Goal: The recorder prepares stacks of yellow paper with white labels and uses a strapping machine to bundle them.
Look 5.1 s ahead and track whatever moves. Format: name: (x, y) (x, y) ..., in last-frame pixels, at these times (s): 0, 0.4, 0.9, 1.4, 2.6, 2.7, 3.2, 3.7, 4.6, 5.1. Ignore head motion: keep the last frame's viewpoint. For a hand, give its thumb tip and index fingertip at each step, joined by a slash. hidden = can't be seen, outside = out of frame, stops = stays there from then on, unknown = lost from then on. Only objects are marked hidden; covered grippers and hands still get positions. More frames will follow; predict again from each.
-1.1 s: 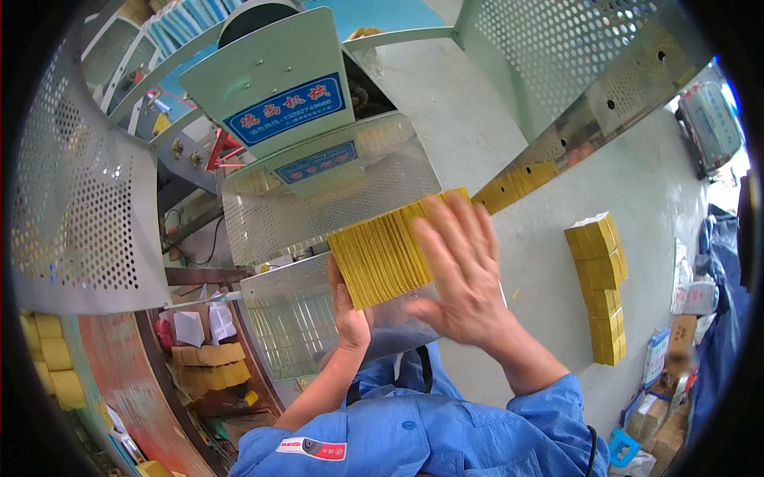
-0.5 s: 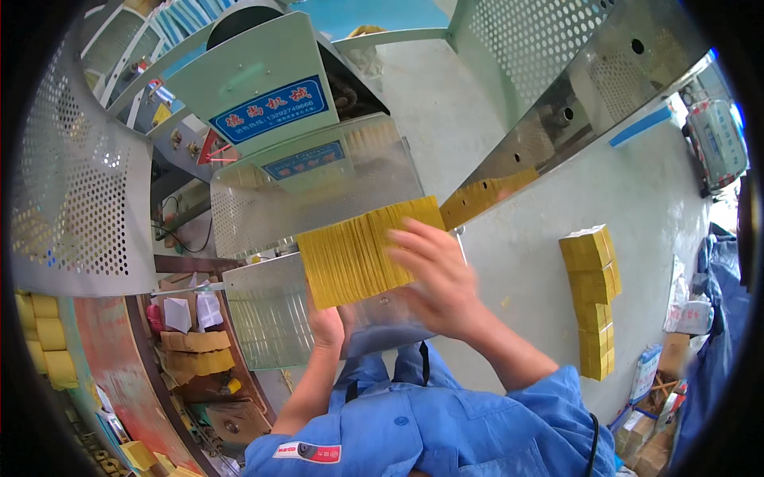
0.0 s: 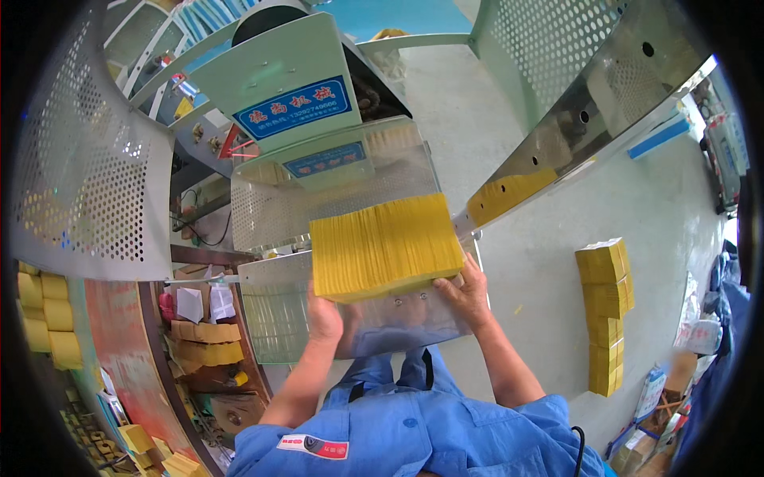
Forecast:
stack of yellow paper: (386, 247) (376, 286) (381, 283) (379, 281) (379, 233) (380, 232) (379, 233) (377, 232) (379, 237) (379, 284)
left hand: (311, 279)/(321, 260) (310, 281)/(332, 285) (315, 289)/(330, 285) (310, 291)/(329, 281) (321, 244)/(328, 225) (323, 244)/(328, 223) (326, 245)/(330, 226) (325, 246)/(332, 228) (328, 251)/(337, 235) (322, 304)/(320, 291)
right hand: (434, 283)/(444, 250) (420, 270)/(433, 259) (448, 255)/(438, 253) (445, 254)/(431, 242) (442, 220)/(436, 203) (442, 218)/(435, 201) (439, 219)/(427, 202) (436, 219)/(427, 203) (437, 224)/(425, 209) (439, 262)/(430, 253)

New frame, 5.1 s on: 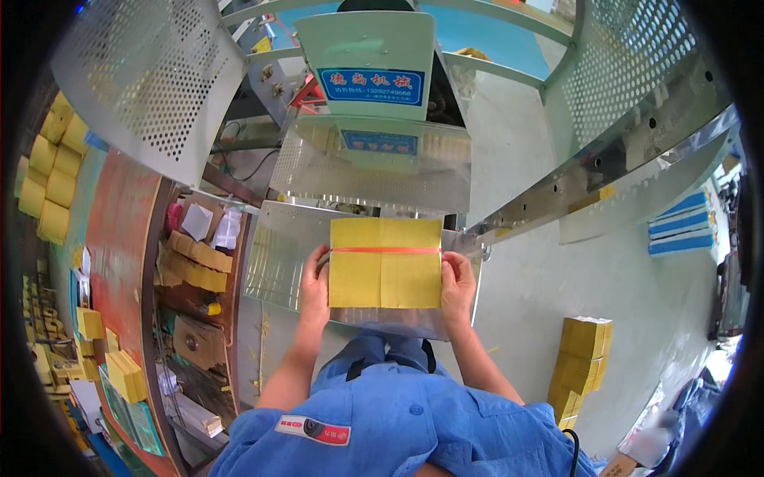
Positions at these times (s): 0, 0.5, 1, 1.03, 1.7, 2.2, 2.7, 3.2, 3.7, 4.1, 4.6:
stack of yellow paper: (384, 262) (387, 261) (391, 260) (389, 259) (389, 260) (391, 297) (523, 415) (569, 443) (578, 422) (572, 408) (570, 403)
left hand: (326, 262)/(328, 250) (334, 262)/(335, 258) (333, 257)/(339, 253) (334, 256)/(341, 252) (324, 240)/(345, 239) (339, 272)/(361, 268) (529, 383)/(530, 389) (585, 427)/(580, 419) (591, 410)/(589, 403) (584, 398)/(582, 388) (575, 397)/(579, 382)
right hand: (444, 263)/(439, 252) (445, 260)/(443, 253) (447, 263)/(443, 257) (448, 262)/(444, 256) (445, 259)/(444, 247) (452, 296)/(447, 279) (538, 434)/(541, 420) (563, 465)/(566, 456) (572, 440)/(571, 433) (567, 425)/(564, 419) (568, 419)/(565, 415)

